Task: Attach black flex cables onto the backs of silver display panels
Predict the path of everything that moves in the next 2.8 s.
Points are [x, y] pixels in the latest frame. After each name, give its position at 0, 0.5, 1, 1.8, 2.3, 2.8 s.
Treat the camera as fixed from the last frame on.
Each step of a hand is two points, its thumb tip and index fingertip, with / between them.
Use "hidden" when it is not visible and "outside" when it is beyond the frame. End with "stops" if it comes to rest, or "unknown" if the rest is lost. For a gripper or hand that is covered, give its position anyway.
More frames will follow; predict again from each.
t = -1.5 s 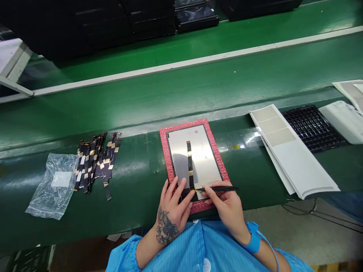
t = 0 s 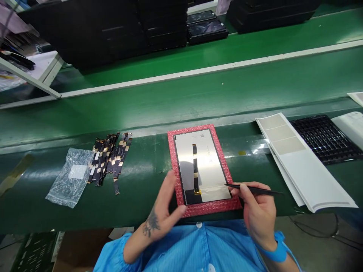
silver display panel with flex cable on pink bubble wrap: [201, 168] [201, 168] [201, 168] [162, 122] [146, 104] [143, 100]
black tweezers: [252, 190] [239, 194] [239, 194] [215, 182] [214, 179] [212, 176]
left hand: [179, 203]/[175, 178] [184, 201]/[187, 185] [171, 199]/[168, 179] [139, 110]/[135, 106] [122, 87]/[121, 86] [172, 156]/[176, 152]
right hand: [240, 184]/[244, 184] [229, 192]/[231, 190] [229, 192]/[230, 190] [207, 180]/[205, 185] unknown

